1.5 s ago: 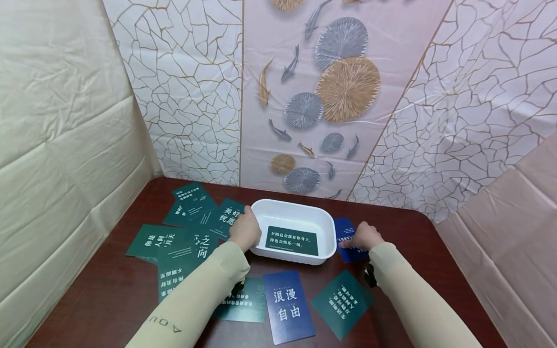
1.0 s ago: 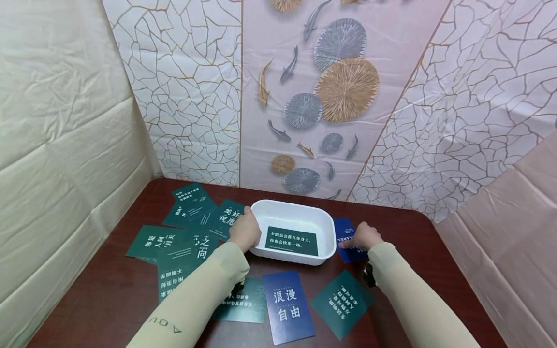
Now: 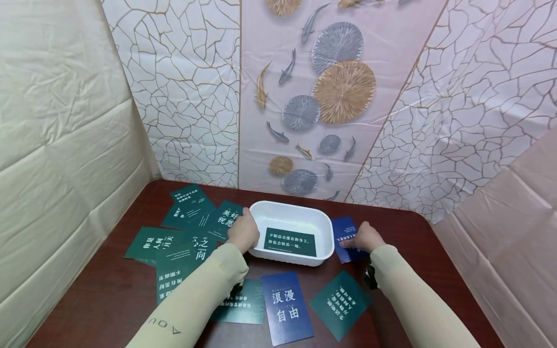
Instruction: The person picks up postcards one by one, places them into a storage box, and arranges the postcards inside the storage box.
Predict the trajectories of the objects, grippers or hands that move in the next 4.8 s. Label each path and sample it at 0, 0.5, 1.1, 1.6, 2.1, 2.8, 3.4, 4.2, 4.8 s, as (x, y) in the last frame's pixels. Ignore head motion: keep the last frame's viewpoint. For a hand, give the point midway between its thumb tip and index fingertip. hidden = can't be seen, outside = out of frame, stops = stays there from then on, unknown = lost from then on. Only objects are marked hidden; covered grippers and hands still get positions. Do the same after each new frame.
blue postcard with small white text: (349, 240) (352, 239) (355, 239) (362, 237) (362, 212) (319, 206) (296, 223) (291, 237) (290, 240)
right hand: (357, 236) (361, 236) (368, 231) (372, 223) (374, 200) (331, 193) (304, 209) (296, 222) (295, 227)

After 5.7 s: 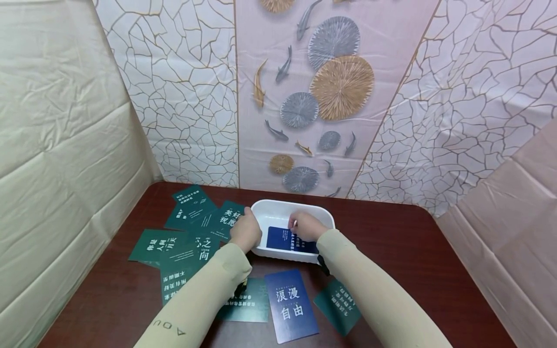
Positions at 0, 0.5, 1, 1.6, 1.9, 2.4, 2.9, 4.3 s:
green postcard with small white text: (341, 304) (341, 304) (341, 304) (341, 304) (345, 302) (345, 302) (345, 301) (355, 302)
right hand: (297, 229) (303, 222) (328, 232) (343, 275) (345, 287) (344, 291) (345, 291) (351, 292)

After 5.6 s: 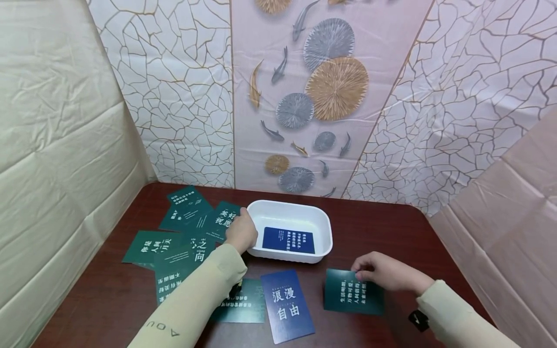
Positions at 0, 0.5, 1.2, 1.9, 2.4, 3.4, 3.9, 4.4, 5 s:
green postcard with small white text: (354, 292) (352, 270) (344, 245) (323, 226) (300, 218) (289, 234) (288, 236) stops
right hand: (358, 275) (360, 255) (355, 233) (334, 213) (310, 206) (294, 219) (290, 228) (290, 231) (290, 234)

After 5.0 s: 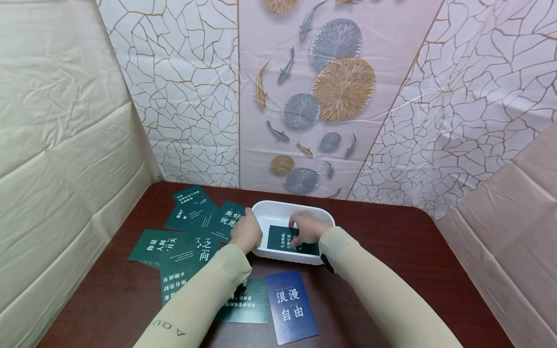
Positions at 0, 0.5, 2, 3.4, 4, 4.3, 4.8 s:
right hand: (295, 235) (295, 236) (305, 245) (286, 293) (286, 293) (287, 293) (291, 293)

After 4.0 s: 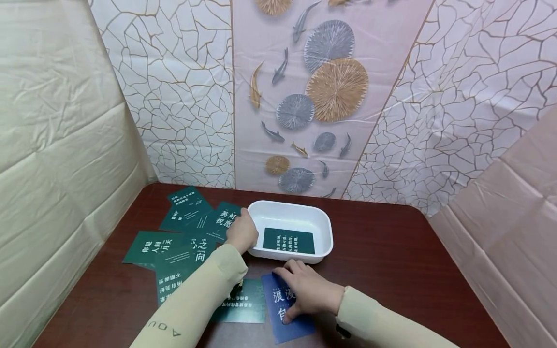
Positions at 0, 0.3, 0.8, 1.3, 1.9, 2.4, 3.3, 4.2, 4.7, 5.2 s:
blue postcard with four large characters: (288, 305) (289, 306) (293, 307) (297, 311) (300, 314) (308, 312) (319, 283) (313, 226) (299, 221) (287, 223)
right hand: (282, 292) (284, 292) (287, 292) (293, 297) (299, 294) (310, 289) (336, 256) (338, 218) (322, 209) (309, 212)

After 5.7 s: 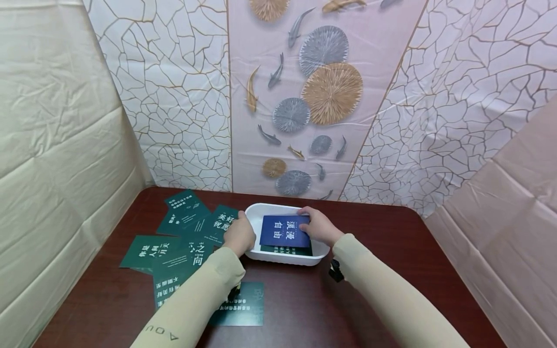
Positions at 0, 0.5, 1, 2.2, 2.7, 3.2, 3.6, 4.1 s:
blue postcard with four large characters: (285, 231) (287, 236) (287, 239) (286, 244) stops
right hand: (304, 219) (304, 226) (304, 229) (304, 237) (305, 239) (304, 238) (309, 219) (326, 222)

